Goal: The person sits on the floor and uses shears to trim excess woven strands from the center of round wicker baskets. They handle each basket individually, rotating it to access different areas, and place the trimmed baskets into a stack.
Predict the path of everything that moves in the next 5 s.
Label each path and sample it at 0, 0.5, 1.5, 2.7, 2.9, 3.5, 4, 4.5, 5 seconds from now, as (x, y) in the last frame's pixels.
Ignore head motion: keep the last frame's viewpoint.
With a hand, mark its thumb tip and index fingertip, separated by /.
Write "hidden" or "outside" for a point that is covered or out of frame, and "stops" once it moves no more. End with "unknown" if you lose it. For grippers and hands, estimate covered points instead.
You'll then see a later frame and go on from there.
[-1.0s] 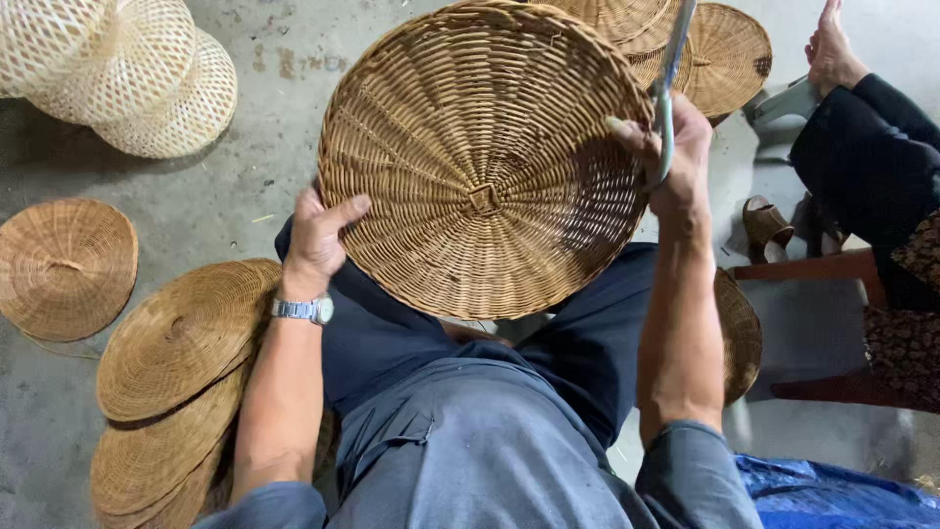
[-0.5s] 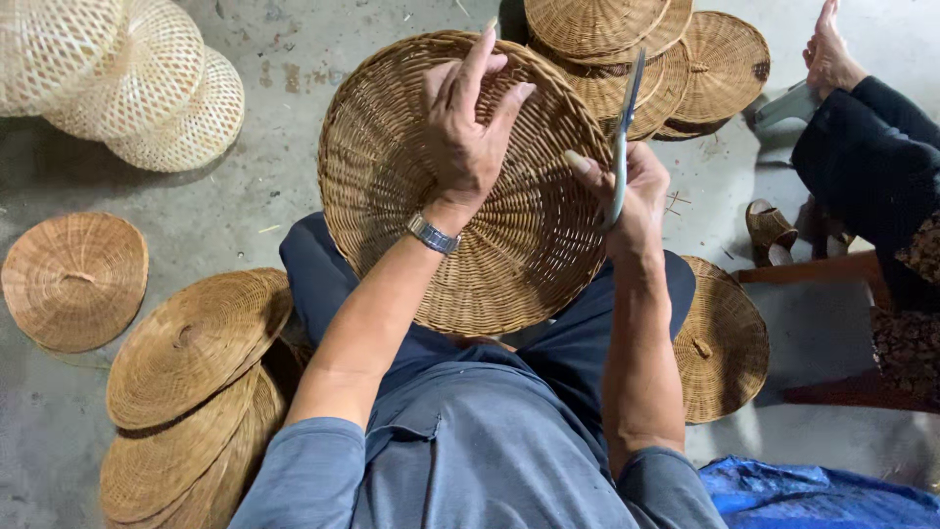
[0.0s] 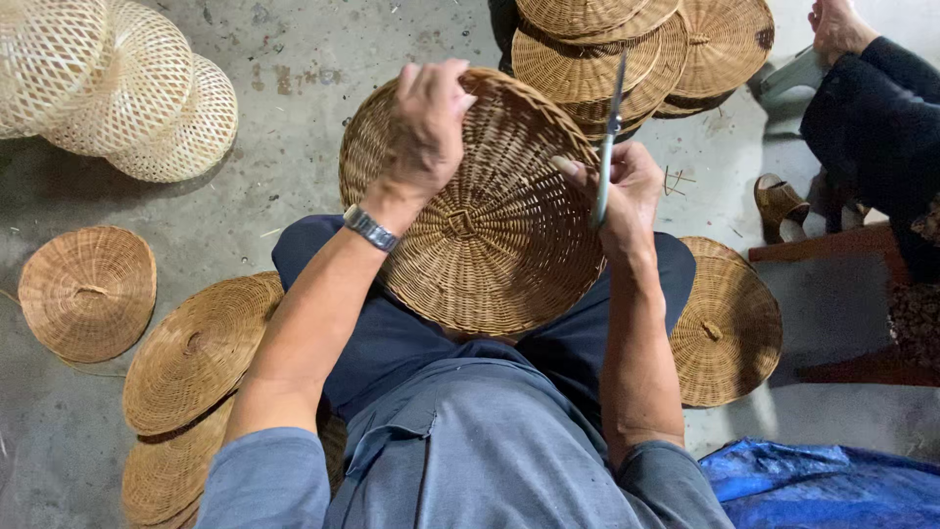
round wicker basket: (473, 203) (460, 213) (493, 203) (517, 131) (517, 135) (512, 134) (508, 132) (465, 131) (476, 132)
grey-handled shears: (609, 135) (597, 143) (669, 78) (473, 177) (471, 179) (478, 190) (503, 191) (642, 191) (653, 176)
left hand: (467, 83)/(460, 60) (461, 119)/(454, 91) (428, 123)/(442, 117) (421, 148)/(429, 127) (421, 153)/(428, 132) (419, 157)/(425, 136) (399, 155)/(407, 135) (311, 154)/(328, 147) (321, 150)/(330, 123)
right hand: (566, 162)/(593, 161) (550, 169)/(580, 166) (654, 89)/(660, 87) (473, 204)/(496, 188) (473, 209)/(501, 205) (474, 215)/(502, 204) (493, 217)/(519, 203) (628, 185)/(617, 187) (639, 174)/(624, 155)

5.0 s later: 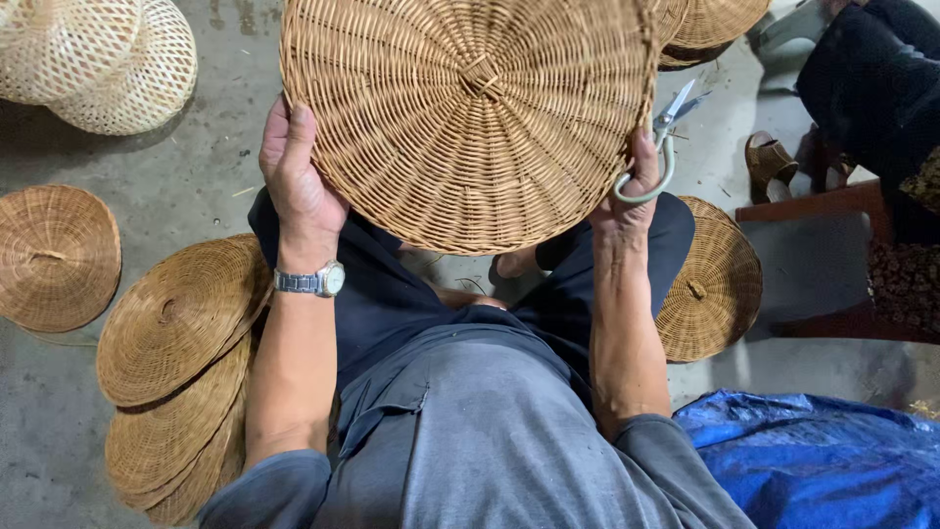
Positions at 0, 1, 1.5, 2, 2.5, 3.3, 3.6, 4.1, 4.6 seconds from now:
round wicker basket: (470, 88) (472, 96) (469, 100) (418, 48) (423, 68) (422, 76) (413, 76) (384, 68) (429, 59)
grey-handled shears: (658, 138) (660, 115) (648, 115) (634, 137) (643, 98) (644, 98) (574, 108) (582, 124) (451, 185)
left hand: (296, 110)/(305, 77) (308, 96)/(293, 58) (454, 198)/(473, 166) (323, 161)/(328, 145) (299, 159)/(291, 132) (298, 161)/(293, 135) (313, 159)/(302, 131) (269, 169)/(262, 137) (338, 198)/(331, 166)
right hand: (643, 136)/(627, 115) (639, 115)/(628, 93) (626, 106)/(615, 96) (618, 143)/(615, 152) (612, 105)/(602, 91) (619, 86)/(623, 90) (535, 114)/(559, 103) (591, 163)/(538, 142) (495, 210)/(427, 215)

